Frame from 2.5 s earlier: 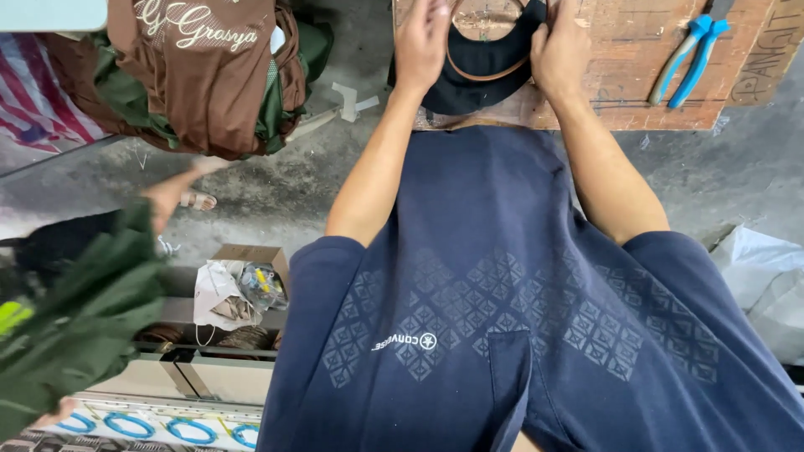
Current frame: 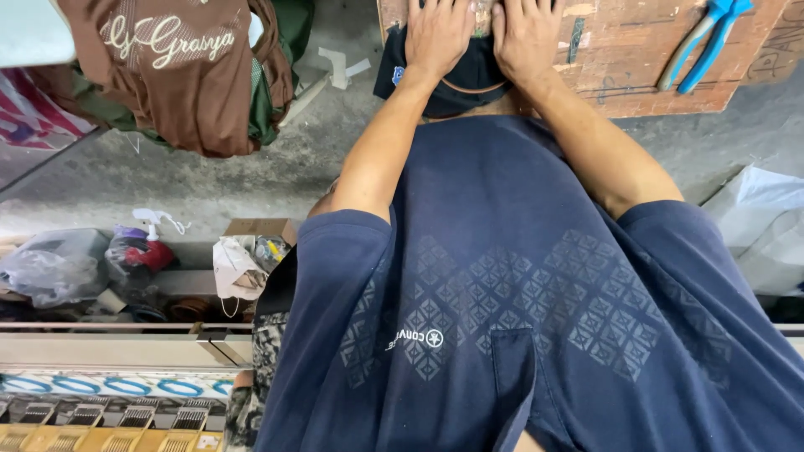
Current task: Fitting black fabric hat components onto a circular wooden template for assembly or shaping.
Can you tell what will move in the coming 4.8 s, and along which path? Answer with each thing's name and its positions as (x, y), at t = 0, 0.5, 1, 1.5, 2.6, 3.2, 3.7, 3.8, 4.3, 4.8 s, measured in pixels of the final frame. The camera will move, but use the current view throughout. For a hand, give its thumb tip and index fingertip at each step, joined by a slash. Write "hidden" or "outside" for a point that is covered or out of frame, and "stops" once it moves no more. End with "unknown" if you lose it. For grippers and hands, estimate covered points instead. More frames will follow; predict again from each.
black fabric hat panel with blue logo: (459, 83) (464, 86) (476, 83) (483, 71) (484, 67) (481, 68) (461, 74) (461, 70) (482, 73) (478, 75)
brown circular hoop: (475, 48) (475, 53) (489, 43) (500, 34) (494, 40) (490, 37) (488, 37) (489, 34) (492, 42) (497, 41)
left hand: (471, 4)/outside (473, 0)/outside (470, 12)/outside (483, 33)/(482, 11) (461, 11)/outside (442, 29)/(423, 26) (545, 49)/outside (540, 49)/outside (496, 15)/outside outside/(460, 2)
right hand: (497, 4)/outside (497, 9)/outside (518, 23)/outside (507, 29)/(514, 35) unknown

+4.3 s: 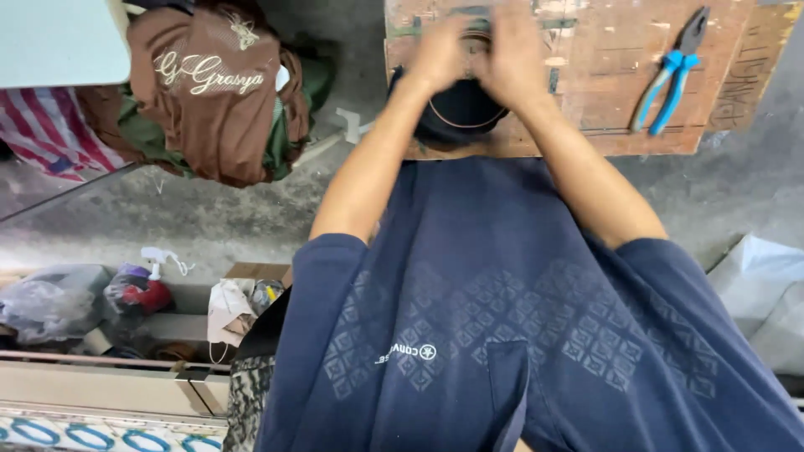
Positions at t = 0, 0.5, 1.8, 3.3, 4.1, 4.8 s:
left hand: (471, 61)/(471, 20) (437, 47)/(441, 50) (436, 70)/(430, 62) (449, 63)/(443, 24) (448, 81)/(450, 59) (455, 117)/(448, 123)
right hand: (473, 64)/(492, 5) (428, 88)/(452, 10) (518, 58)/(535, 43) (480, 57)/(503, 18) (495, 66)/(496, 51) (478, 117)/(481, 110)

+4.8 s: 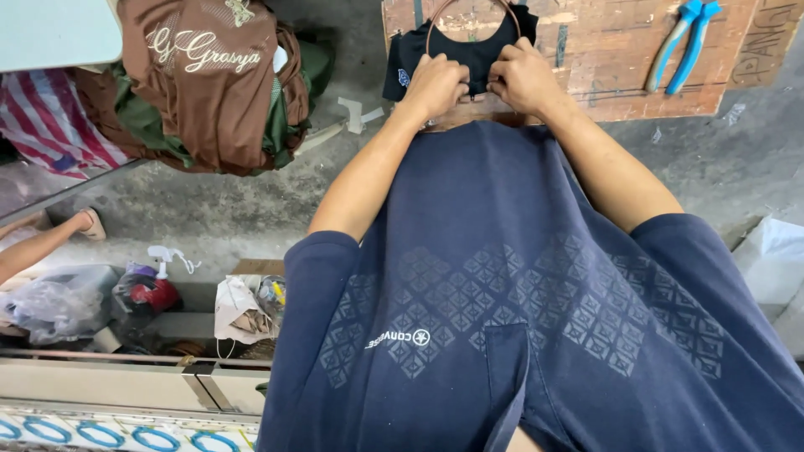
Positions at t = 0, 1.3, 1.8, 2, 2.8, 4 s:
black fabric hat panel with blue logo: (465, 60) outside outside outside hidden hidden
brown circular hoop: (474, 38) outside outside outside hidden hidden
brown outer hoop with clamp: hidden outside outside outside outside (476, 35)
brown inner hoop: hidden outside outside outside outside (478, 32)
black fabric hat panel with blue logo: hidden hidden outside outside outside (624, 7)
left hand: (463, 85)/(456, 92) outside outside outside (469, 20)/(476, 19) (425, 39)/(430, 28)
right hand: (486, 85)/(490, 78) outside outside outside outside (525, 39)/(533, 38)

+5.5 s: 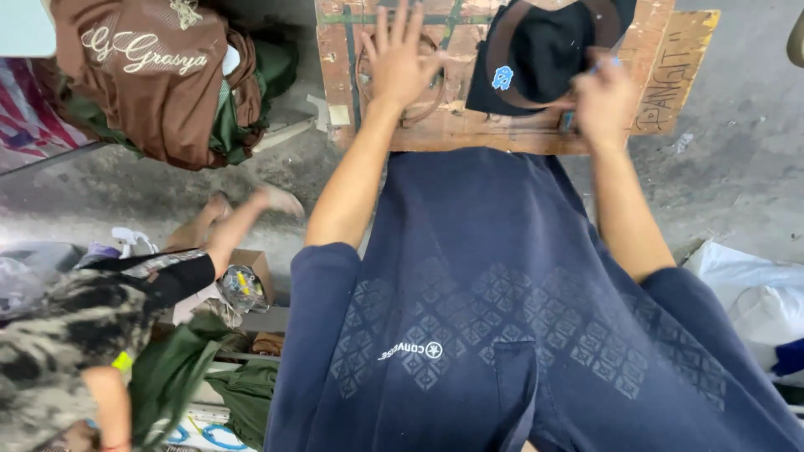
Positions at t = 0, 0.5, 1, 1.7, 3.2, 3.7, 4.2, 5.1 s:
brown inner hoop: (565, 50) (627, 96) (625, 85) stops
black fabric hat panel with blue logo: (546, 56) (546, 56) (546, 56) (538, 50) (490, 53) (515, 77) (496, 64) (394, 103)
black fabric hat panel with blue logo: hidden hidden hidden hidden hidden hidden (538, 57) (462, 75)
left hand: (441, 52)/(417, 6) (451, 67)/(422, 10) (461, 47)/(438, 12) (439, 51)/(417, 20) (420, 5)/outside (467, 48)/(457, 29) (483, 79)/(499, 67) (332, 103)/(332, 101)
right hand: (578, 86)/(579, 56) (649, 128)/(648, 115) (638, 125)/(644, 118) (557, 37)/outside (526, 29)/outside (579, 42)/(592, 48) (507, 82)/(530, 32) (428, 76)/(436, 51)

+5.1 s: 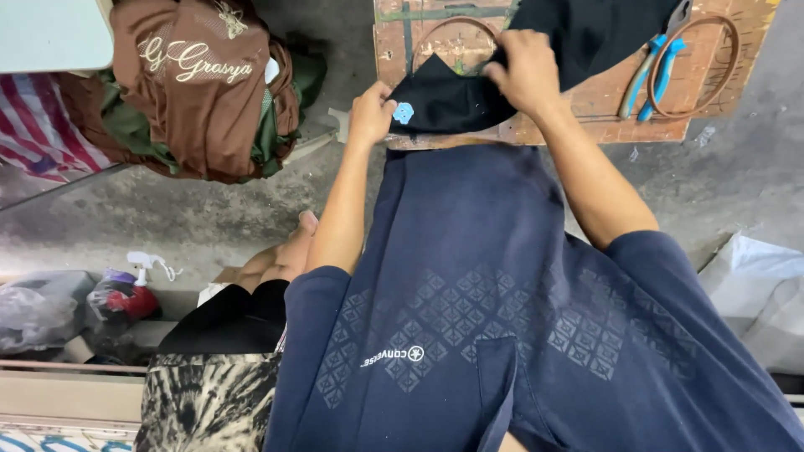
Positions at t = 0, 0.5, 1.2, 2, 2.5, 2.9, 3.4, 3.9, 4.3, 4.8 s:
brown inner hoop: (693, 67) (693, 67) (693, 67) (693, 67) (693, 67) (693, 67) (693, 67) (722, 78) (463, 67) (468, 68)
left hand: (392, 103)/(391, 101) (392, 85)/(385, 68) (451, 72)/(451, 57) (449, 66)/(448, 53) (454, 105)/(451, 63) (454, 97)/(453, 63) (454, 92)/(446, 56) (382, 82)/(376, 69) (383, 87)/(381, 77) (383, 75)/(383, 60)
right hand: (497, 67)/(505, 42) (531, 63)/(534, 49) (470, 73)/(476, 66) (471, 67)/(475, 64) (463, 109)/(477, 63) (474, 91)/(475, 66) (699, 88)/(716, 104) (706, 111)/(712, 111) (511, 59)/(511, 44) (514, 62)/(515, 41)

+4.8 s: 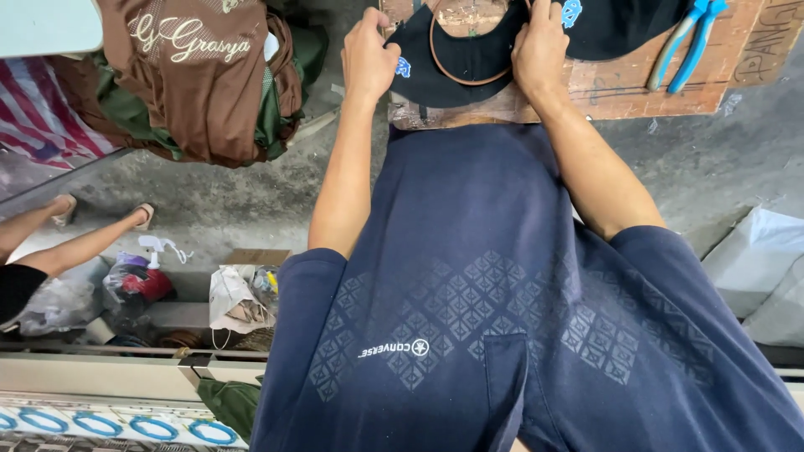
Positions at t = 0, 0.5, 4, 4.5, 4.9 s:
brown inner hoop: (479, 35) (608, 13) hidden hidden hidden
left hand: (385, 45)/(385, 29) (458, 43)/(469, 23) unknown
right hand: (530, 27)/(532, 2) (651, 29)/(681, 19) unknown

